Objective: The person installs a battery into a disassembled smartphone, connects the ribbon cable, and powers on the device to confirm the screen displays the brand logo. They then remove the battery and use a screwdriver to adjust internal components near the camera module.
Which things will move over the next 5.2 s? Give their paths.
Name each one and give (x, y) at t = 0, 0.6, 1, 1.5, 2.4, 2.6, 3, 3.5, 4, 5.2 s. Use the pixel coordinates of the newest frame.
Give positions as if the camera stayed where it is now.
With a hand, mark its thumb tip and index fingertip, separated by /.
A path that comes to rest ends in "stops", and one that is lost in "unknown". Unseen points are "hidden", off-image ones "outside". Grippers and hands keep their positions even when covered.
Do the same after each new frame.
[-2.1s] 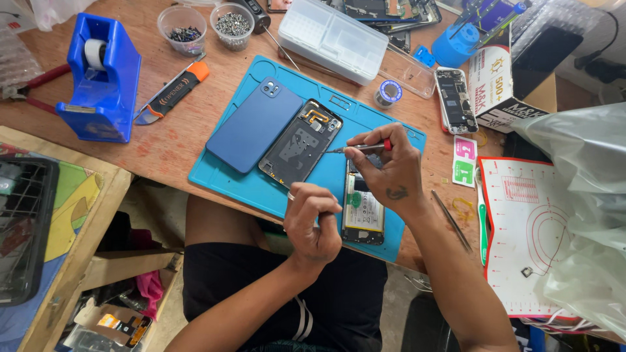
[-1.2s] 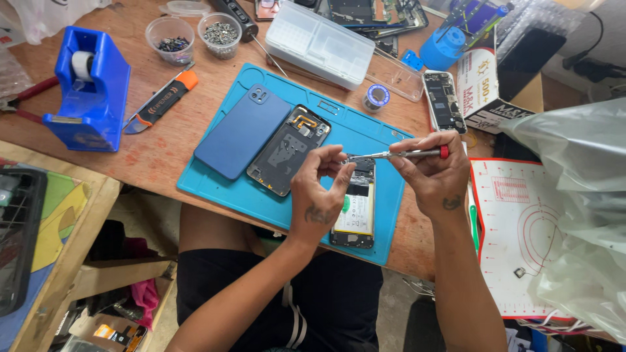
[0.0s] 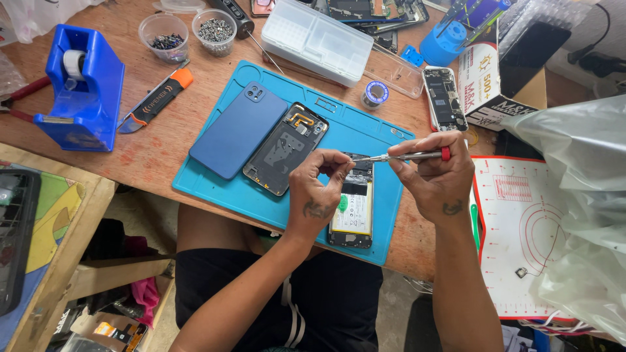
silver precision screwdriver with red cap: (402, 156) (400, 159) (400, 160) (399, 157) (390, 169) (389, 169) (390, 168) (385, 165) (380, 162) (392, 160)
left hand: (351, 164)/(347, 160) (353, 166)/(347, 162) (352, 168)/(348, 164) (346, 168)/(348, 155) (337, 191)/(349, 150) stops
right hand: (395, 160)/(423, 148) (391, 163)/(421, 149) (391, 163)/(420, 150) (396, 158)/(421, 142) (383, 172)/(397, 154) (382, 172)/(397, 154) (377, 170)/(392, 151) (367, 152)/(378, 143) (360, 166)/(380, 145) (377, 165)/(392, 139)

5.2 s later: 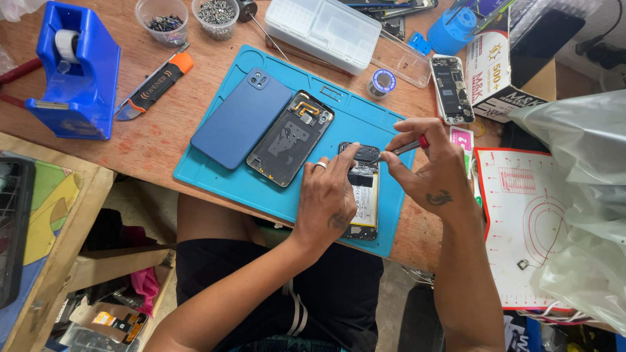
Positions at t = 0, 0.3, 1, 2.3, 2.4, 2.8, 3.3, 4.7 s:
silver precision screwdriver with red cap: (401, 150) (408, 152) (340, 140) (411, 149) (411, 151) (412, 155) (400, 157) hidden
left hand: (344, 183)/(354, 144) (363, 177)/(357, 155) (277, 145)/(282, 129) (358, 162)/(356, 159) (360, 164)/(357, 161) (360, 167)/(362, 153) (339, 183)/(362, 126) (334, 183)/(356, 131)
right hand: (385, 155)/(402, 128) (391, 156)/(412, 127) (325, 144)/(343, 124) (403, 147)/(431, 121) (402, 151)/(432, 123) (396, 160)/(429, 127) (385, 161)/(406, 127) (369, 145)/(379, 140)

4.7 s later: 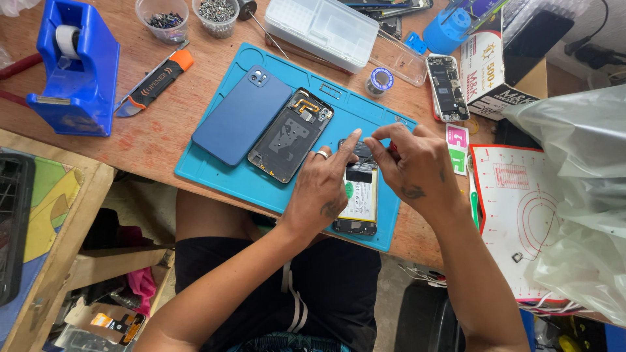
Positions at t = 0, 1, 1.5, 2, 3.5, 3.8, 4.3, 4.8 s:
silver precision screwdriver with red cap: hidden (383, 151) (381, 151) (382, 150) (354, 128) (392, 137) (394, 143) (395, 149)
left hand: (331, 181)/(353, 129) (333, 184)/(353, 131) (332, 183)/(353, 131) (332, 185)/(352, 131) (302, 155)/(294, 137) (345, 156)/(330, 142) (345, 155)/(339, 150) (342, 158)/(340, 153)
right hand: (366, 142)/(376, 137) (365, 145)/(384, 139) (366, 159)/(385, 139) (363, 159)/(387, 135) (341, 131)/(362, 113) (382, 140)/(409, 125) (384, 150)/(411, 130) (384, 152)/(415, 133)

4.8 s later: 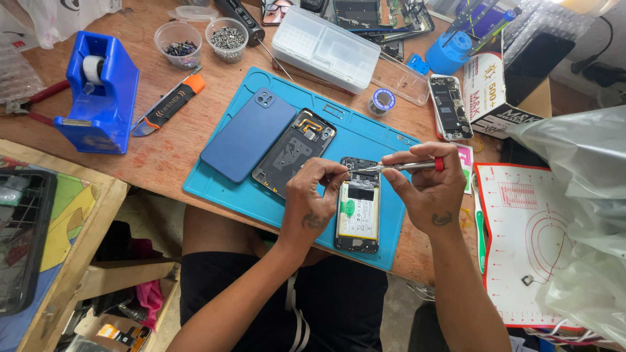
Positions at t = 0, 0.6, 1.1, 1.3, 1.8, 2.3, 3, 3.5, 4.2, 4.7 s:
silver precision screwdriver with red cap: (397, 167) (398, 170) (380, 172) (379, 173) (361, 164) (363, 164) (367, 164) (364, 165) (364, 166) (359, 163)
left hand: (345, 175)/(343, 171) (345, 178)/(347, 156) (329, 199)/(335, 138) (331, 199)/(328, 137) (334, 201)/(321, 137) (326, 185)/(320, 133) (322, 176)/(316, 137) (324, 184)/(324, 137) (326, 181)/(323, 139) (294, 176)/(289, 158)
right hand: (387, 170)/(416, 152) (379, 176)/(408, 149) (365, 178)/(386, 149) (365, 180)/(385, 150) (343, 162)/(357, 143) (342, 159)/(349, 146) (350, 160)/(356, 153) (347, 166)/(360, 152) stops

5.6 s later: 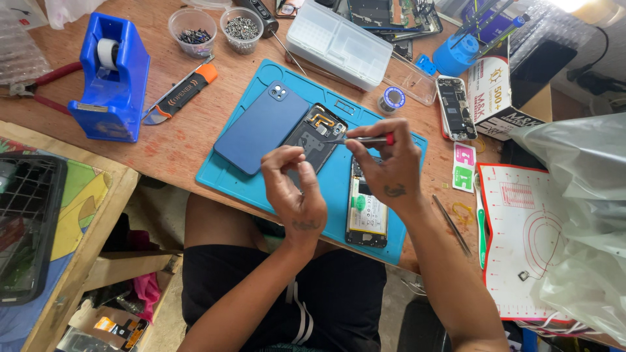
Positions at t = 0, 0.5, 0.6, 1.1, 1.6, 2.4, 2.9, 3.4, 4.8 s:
silver precision screwdriver with red cap: (362, 140) (389, 148) (390, 148) (393, 152) (397, 154) (402, 153) (390, 154) (378, 142) (384, 144)
left hand: (305, 165)/(298, 149) (346, 161)/(336, 152) (344, 160)/(336, 152) (342, 160)/(339, 157) (344, 163)/(341, 160) (346, 169)/(345, 143) (339, 171)/(343, 160) (354, 183)/(360, 171) (353, 190)/(356, 185)
right hand: (351, 142)/(372, 131) (384, 150)/(410, 138) (384, 151)/(410, 139) (387, 153)/(414, 139) (388, 155)/(416, 139) (385, 153)/(410, 136) (376, 154)/(392, 138) (362, 134)/(372, 127) (370, 146)/(384, 129)

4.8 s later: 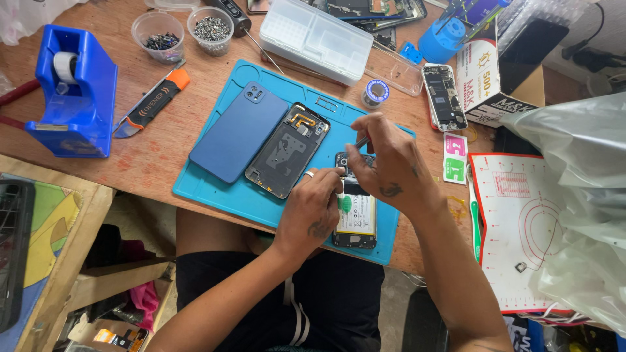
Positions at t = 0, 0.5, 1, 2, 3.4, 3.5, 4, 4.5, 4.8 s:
silver precision screwdriver with red cap: (361, 144) (362, 145) (356, 139) (347, 142) (376, 143) (376, 144) (374, 141) (368, 143) (360, 136)
left hand: (334, 191)/(337, 187) (335, 193)/(339, 186) (290, 185)/(299, 183) (286, 168)/(276, 157) (319, 168)/(316, 163) (321, 168)/(318, 164) (327, 189)/(335, 179) (330, 194)/(334, 188) (329, 193)/(334, 189)
right hand: (347, 146)/(360, 128) (344, 150)/(363, 131) (341, 140)/(362, 127) (332, 146)/(351, 132) (362, 143)/(387, 125) (362, 151)/(386, 126) (363, 142)/(382, 126) (354, 149)/(370, 130) (345, 136)/(355, 120)

